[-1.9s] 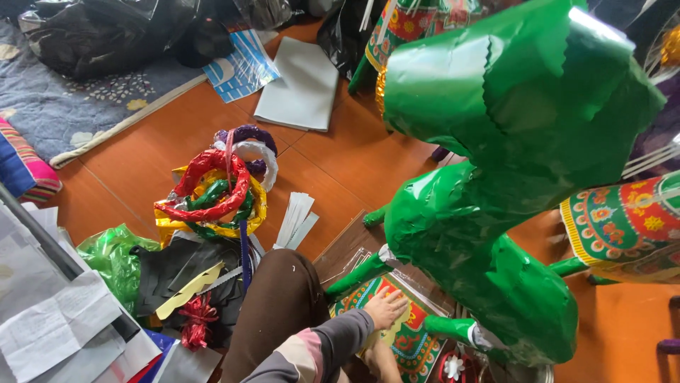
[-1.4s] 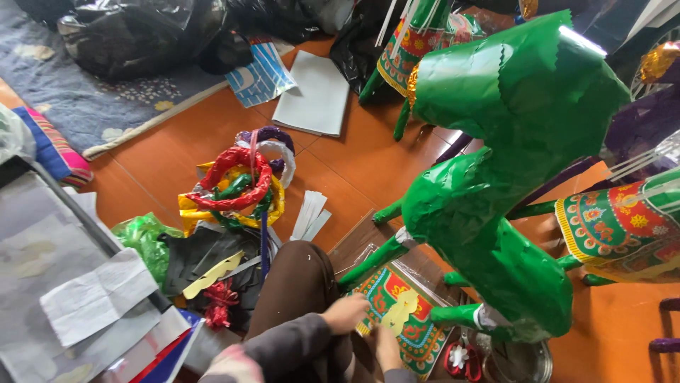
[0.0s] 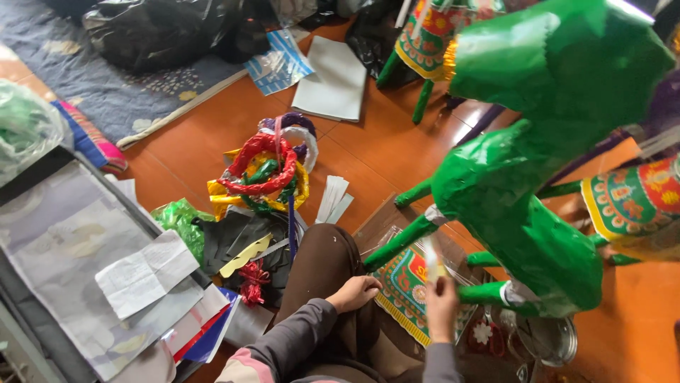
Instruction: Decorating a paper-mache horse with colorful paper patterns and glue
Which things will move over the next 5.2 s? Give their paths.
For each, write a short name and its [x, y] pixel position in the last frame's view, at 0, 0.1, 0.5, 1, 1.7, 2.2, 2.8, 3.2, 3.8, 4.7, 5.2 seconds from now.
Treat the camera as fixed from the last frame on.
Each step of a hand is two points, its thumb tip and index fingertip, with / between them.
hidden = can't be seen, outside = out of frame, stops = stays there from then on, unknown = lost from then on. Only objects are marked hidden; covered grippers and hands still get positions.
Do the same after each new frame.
green paper-mache horse: [499, 197] [499, 197] [499, 197] [499, 197] [499, 197] [499, 197] [499, 197] [499, 197] [492, 180] [498, 185] [499, 191]
patterned paper saddle cloth: [432, 264] [440, 262] [374, 324] [396, 297] [469, 303] [477, 282] [488, 274] [489, 275] [493, 281] [472, 279] [472, 279]
yellow paper cutout: [438, 271] [444, 268] [370, 315] [393, 298] [458, 306] [471, 284] [484, 274] [488, 275] [484, 279] [484, 279] hidden
left hand: [377, 290]/[382, 290] [379, 283]/[385, 283] [370, 273]/[372, 267] [405, 266]/[408, 272] [464, 235]/[457, 241] [465, 220]/[453, 226] [464, 222]/[451, 221] [474, 224]/[482, 215] [570, 261]/[566, 233] [565, 259]/[601, 236] [457, 239]/[453, 170]
right hand: [426, 283]/[430, 284] [430, 289]/[432, 288] [343, 349]/[341, 342] outside [562, 338]/[572, 341] [579, 320]/[576, 321] [597, 314]/[591, 318] [598, 313]/[595, 317] [588, 306]/[587, 312] [581, 342]/[593, 347] [501, 256]/[538, 237]

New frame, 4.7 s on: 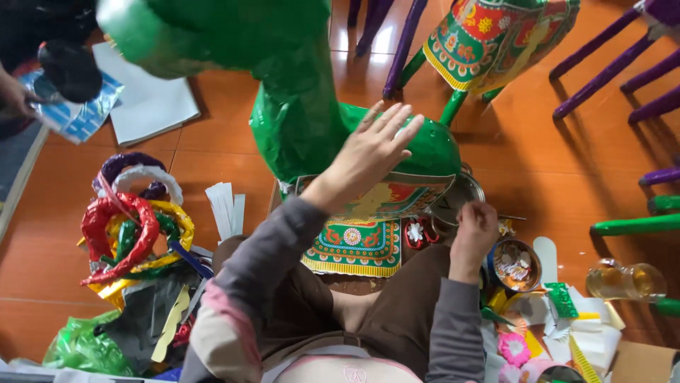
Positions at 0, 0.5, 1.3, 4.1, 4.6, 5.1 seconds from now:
white fringed paper strip: hidden hidden hidden [238, 201] [215, 198] [229, 218]
left hand: [409, 152]/[416, 118] [314, 195]/[257, 139] [317, 185]/[254, 123] [228, 195]/[228, 194] [208, 190]/[207, 188] [237, 226]/[241, 223]
right hand: [466, 204]/[475, 203] [349, 191]/[363, 157] [328, 181]/[348, 123] unknown

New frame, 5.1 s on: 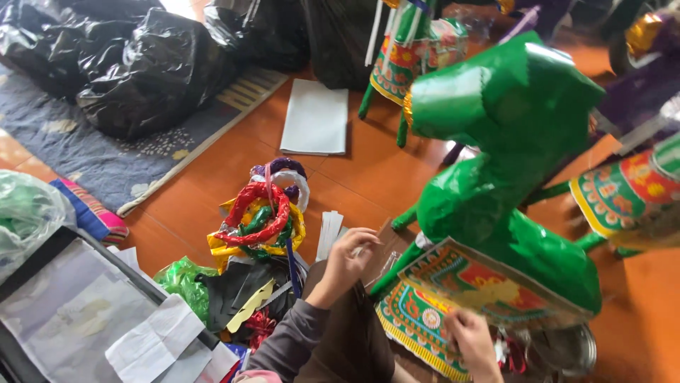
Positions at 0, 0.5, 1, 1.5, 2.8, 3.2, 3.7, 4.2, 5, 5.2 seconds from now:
white fringed paper strip: [372, 236] [421, 270] [419, 288] [423, 270] [479, 181] [481, 183] [488, 183] [484, 182] [485, 178] [485, 175]
left hand: [374, 245]/[379, 245] [419, 281]/[419, 271] outside [294, 77]/outside [502, 125]/[524, 29] [495, 124]/[526, 39] [492, 127]/[523, 42] [490, 127]/[520, 43] [498, 127]/[522, 44] [500, 127]/[517, 49]
right hand: [447, 318]/[446, 331] [421, 278]/[422, 277] [448, 273]/[452, 268] [454, 251]/[458, 250] [506, 124]/[595, 70] [507, 128]/[595, 74] [508, 131]/[598, 76] [506, 144]/[581, 87] [524, 129]/[592, 88] [570, 158]/[585, 128]

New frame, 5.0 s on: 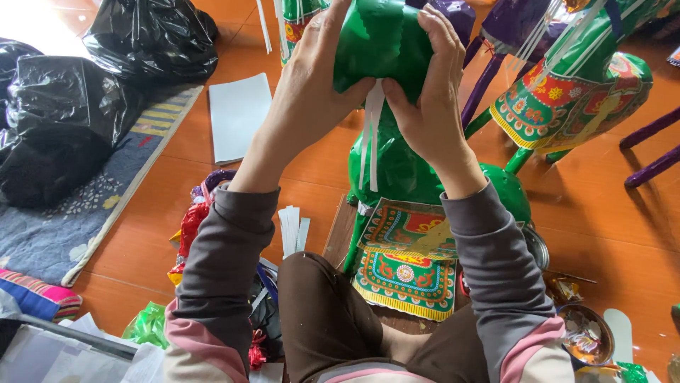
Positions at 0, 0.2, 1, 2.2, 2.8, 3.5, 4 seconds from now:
green paper-mache horse: [402, 160] [402, 158] [400, 158] [403, 159] [370, 164] stops
white fringed paper strip: [372, 133] [373, 130] [368, 130] [349, 111] stops
left hand: [369, 80]/outside [370, 80]/outside [366, 80]/[340, 6] [322, 90]/[298, 39] [322, 203]/[318, 202] [345, 267]/[361, 264] [356, 264]/[368, 262]
right hand: [385, 76]/[423, 19] [420, 92]/[426, 59] [390, 81]/[422, 23] [361, 203]/[362, 202] [448, 300]/[449, 295] [582, 356]/[584, 360] [577, 328]/[576, 328]

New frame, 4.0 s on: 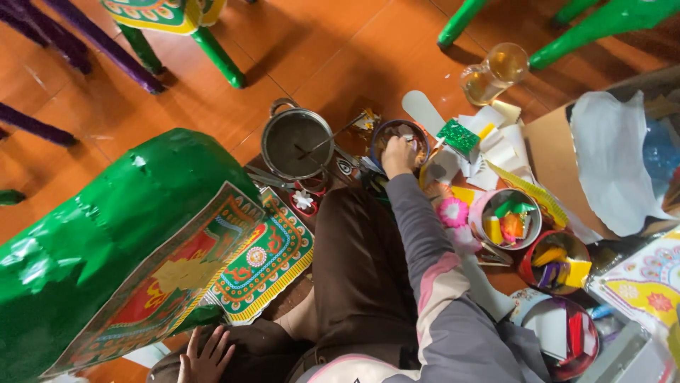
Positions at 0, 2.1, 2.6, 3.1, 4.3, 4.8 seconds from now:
small white and orange paper ornament: hidden hidden [243, 324] [260, 294] hidden [127, 382]
left hand: [183, 352]/[199, 324] [174, 361]/[182, 346] [247, 335]/[243, 325] [254, 313]/[242, 295] [160, 375]/[179, 342] outside

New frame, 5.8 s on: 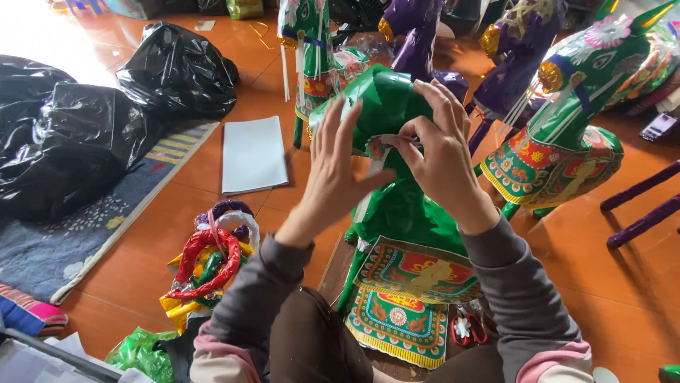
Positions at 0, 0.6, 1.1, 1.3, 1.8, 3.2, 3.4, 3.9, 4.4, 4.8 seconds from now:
green paper-mache horse: [409, 197] [403, 203] [398, 209] [395, 209] [398, 209] [351, 213] stops
left hand: [392, 173]/[354, 103] [380, 150]/[362, 74] [382, 153]/[358, 75] [385, 152]/[357, 76] [377, 150]/[358, 77] [311, 235]/[308, 231] [321, 289]/[315, 281] unknown
right hand: [393, 138]/[406, 137] [398, 130]/[424, 104] [387, 140]/[390, 137] [382, 137]/[389, 134] [388, 137]/[393, 128] [549, 334]/[552, 337] [551, 333]/[553, 335] outside outside outside

